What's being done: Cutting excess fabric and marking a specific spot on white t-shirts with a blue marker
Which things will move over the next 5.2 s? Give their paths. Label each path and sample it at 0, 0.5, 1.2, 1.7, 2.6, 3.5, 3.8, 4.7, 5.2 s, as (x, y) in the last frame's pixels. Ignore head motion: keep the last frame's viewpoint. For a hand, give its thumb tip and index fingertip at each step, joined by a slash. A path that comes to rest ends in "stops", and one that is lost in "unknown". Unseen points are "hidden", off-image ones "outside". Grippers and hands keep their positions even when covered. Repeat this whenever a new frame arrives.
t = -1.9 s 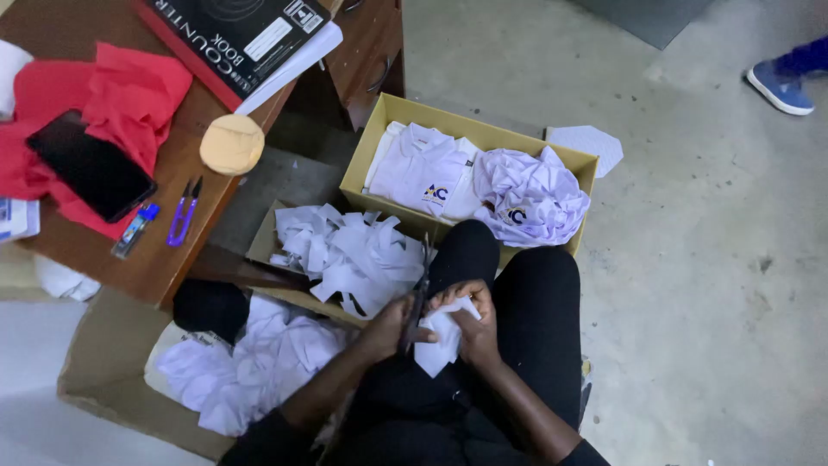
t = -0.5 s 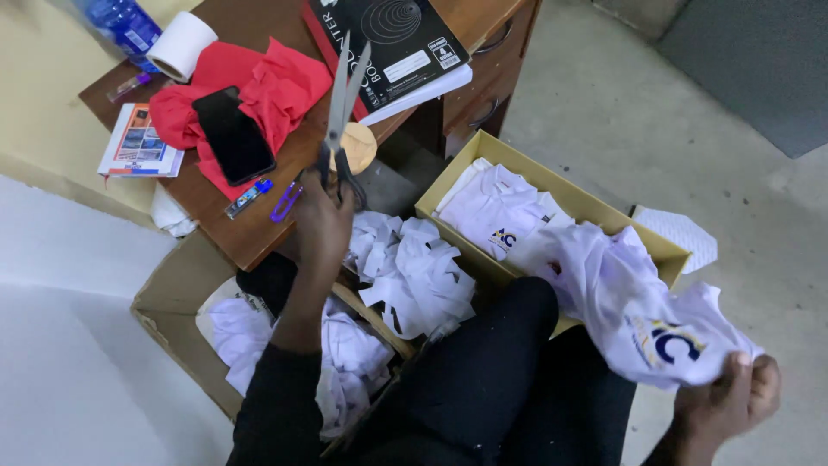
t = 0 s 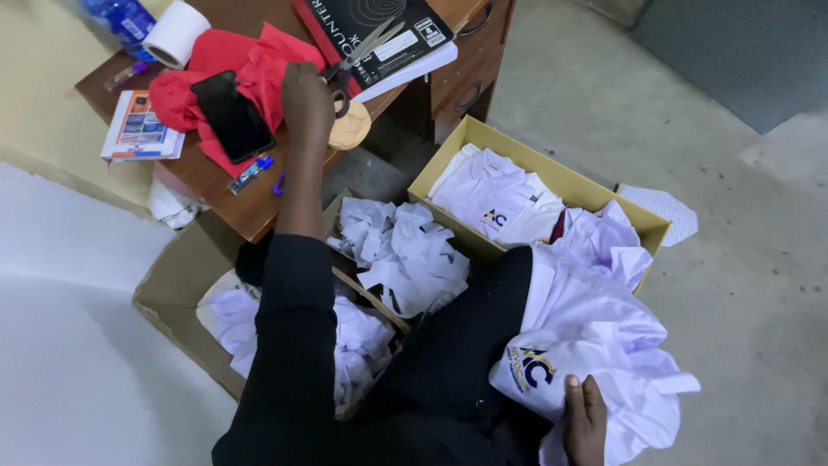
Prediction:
small purple thread snips: (279, 184) (288, 185) (558, 403) (557, 401) (556, 404) (568, 405) (570, 410) (574, 406) (577, 412)
white t-shirt with AC logo: (589, 343) (593, 360) (598, 375) (607, 378) (623, 383) (620, 379) stops
left hand: (316, 79)/(316, 80) (287, 199)/(288, 184) (563, 418)/(590, 395) (565, 414)/(591, 389) (563, 413)/(590, 401) (568, 412)/(594, 393) (583, 424)/(600, 393) (585, 419)/(597, 389) (587, 427)/(601, 397)
right hand: (573, 378)/(575, 403) (574, 402)/(565, 385) (598, 444)/(615, 418) (598, 445)/(612, 414) (616, 430)/(614, 404) (611, 433)/(609, 414) (614, 442)/(626, 416) (612, 444)/(621, 420) (616, 447)/(623, 423)

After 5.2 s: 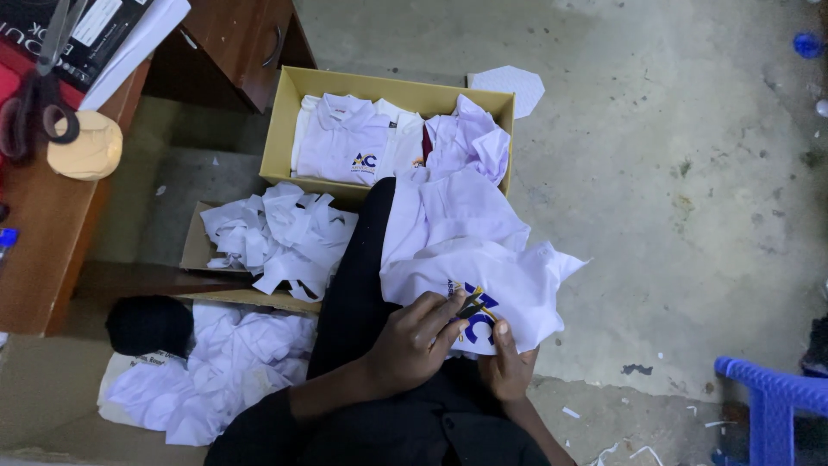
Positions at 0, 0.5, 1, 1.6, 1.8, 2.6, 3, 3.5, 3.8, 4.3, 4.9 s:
small purple thread snips: (463, 309) (463, 308) (461, 303) (460, 262) (461, 248) (466, 331) (387, 279) (449, 304) (460, 296) stops
white t-shirt with AC logo: (468, 265) (466, 265) (468, 263) (475, 281) (472, 272) (479, 248) (497, 251) stops
left hand: (465, 322)/(464, 291) (465, 318)/(463, 294) (458, 314)/(456, 290) (475, 290)/(489, 279) (480, 263)/(492, 248) (462, 323)/(469, 282) (401, 264)/(400, 236) (439, 301)/(455, 266) (462, 306)/(464, 272) (462, 308)/(466, 273) (459, 307)/(471, 272)
right hand: (503, 321)/(506, 296) (501, 321)/(509, 292) (503, 326)/(515, 293) (500, 350)/(497, 305) (507, 300)/(512, 287) (515, 283)/(506, 260) (501, 300)/(521, 264) (511, 290)/(523, 260) (514, 288)/(515, 267) (516, 286)/(513, 266) (520, 286)/(524, 259)

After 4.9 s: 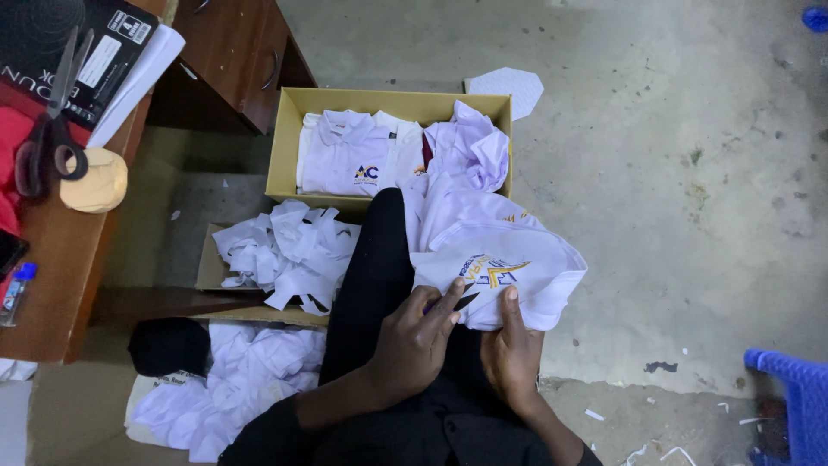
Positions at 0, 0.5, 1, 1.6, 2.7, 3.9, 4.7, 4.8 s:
small purple thread snips: (457, 302) (461, 300) (460, 298) (461, 301) (462, 297) (462, 297) (422, 314) (424, 306)
left hand: (452, 316)/(460, 280) (459, 314)/(460, 280) (455, 311)/(460, 280) (455, 314)/(462, 281) (455, 309)/(464, 283) (453, 308)/(469, 283) (444, 326)/(440, 329) (435, 324)/(415, 319)
right hand: (511, 291)/(516, 263) (508, 296)/(513, 269) (512, 294)/(517, 271) (515, 293)/(510, 271) (512, 299)/(518, 276) (519, 297)/(518, 273) (503, 319)/(511, 311) (524, 318)/(559, 300)

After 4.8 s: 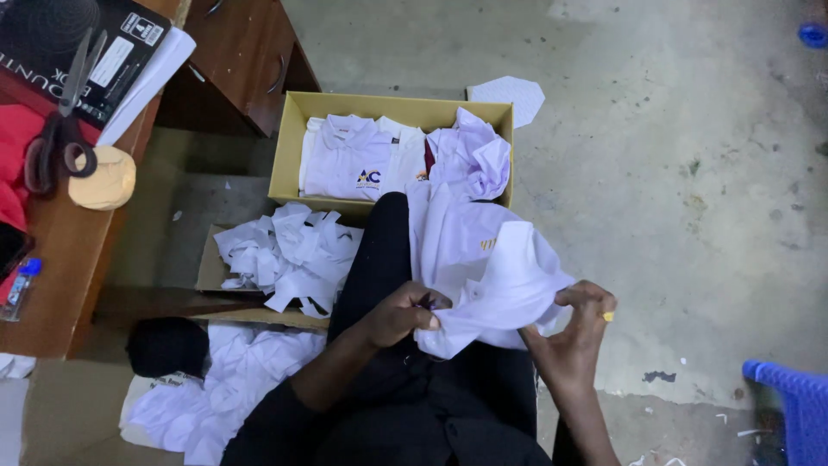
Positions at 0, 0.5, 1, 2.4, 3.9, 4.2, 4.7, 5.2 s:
small purple thread snips: (427, 306) (438, 261) (451, 304) (461, 315) stops
white t-shirt with AC logo: (484, 274) (473, 292) stops
left hand: (437, 323)/(418, 318) (458, 260)/(458, 253) (466, 302)/(474, 285) (472, 318)/(467, 284) (447, 316)/(456, 282) (458, 326)/(455, 291) (459, 320)/(459, 290) (456, 318)/(461, 292)
right hand: (526, 319)/(560, 301) (501, 313)/(475, 323) (508, 306)/(480, 293) (526, 311)/(488, 300) (517, 309)/(476, 299) (515, 314)/(478, 303) (515, 321)/(491, 312) (514, 323)/(498, 310)

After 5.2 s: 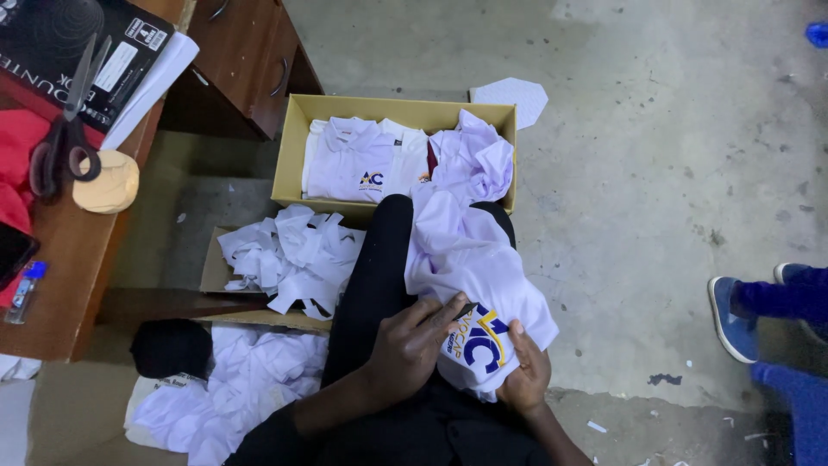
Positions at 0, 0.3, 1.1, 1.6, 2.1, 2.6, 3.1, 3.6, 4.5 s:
small purple thread snips: (461, 312) (459, 317) (450, 313) (419, 278) (448, 306) (450, 305) stops
left hand: (456, 321)/(460, 295) (454, 328)/(457, 295) (470, 335)/(451, 288) (431, 277)/(425, 276) (453, 315)/(451, 286) (455, 315)/(455, 288) (453, 311)/(456, 291) stops
right hand: (515, 326)/(499, 312) (524, 321)/(492, 311) (522, 319)/(482, 305) (529, 311)/(480, 300) (531, 298)/(479, 290) (530, 302)/(481, 290) (528, 307)/(484, 293) (531, 302)/(479, 292) (529, 303)/(486, 289)

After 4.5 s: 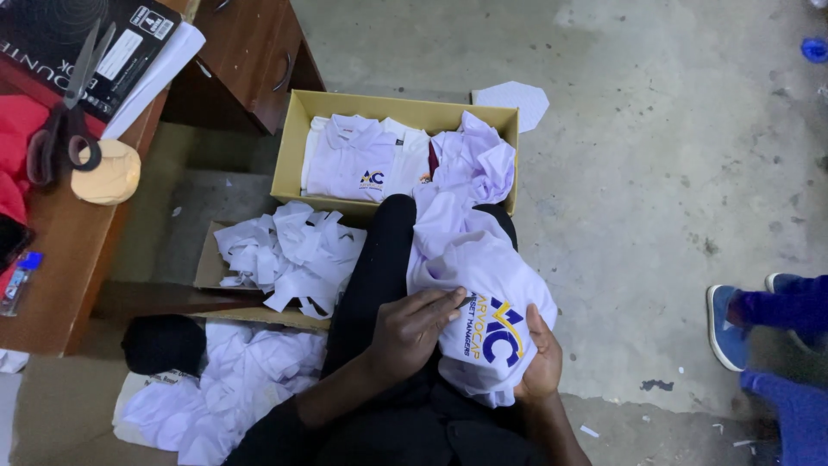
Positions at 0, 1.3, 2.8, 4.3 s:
small purple thread snips: (458, 303) (460, 322) (457, 319) (465, 322)
left hand: (456, 309)/(463, 291) (460, 327)/(466, 302) (453, 323)/(458, 301) (458, 326)/(467, 310)

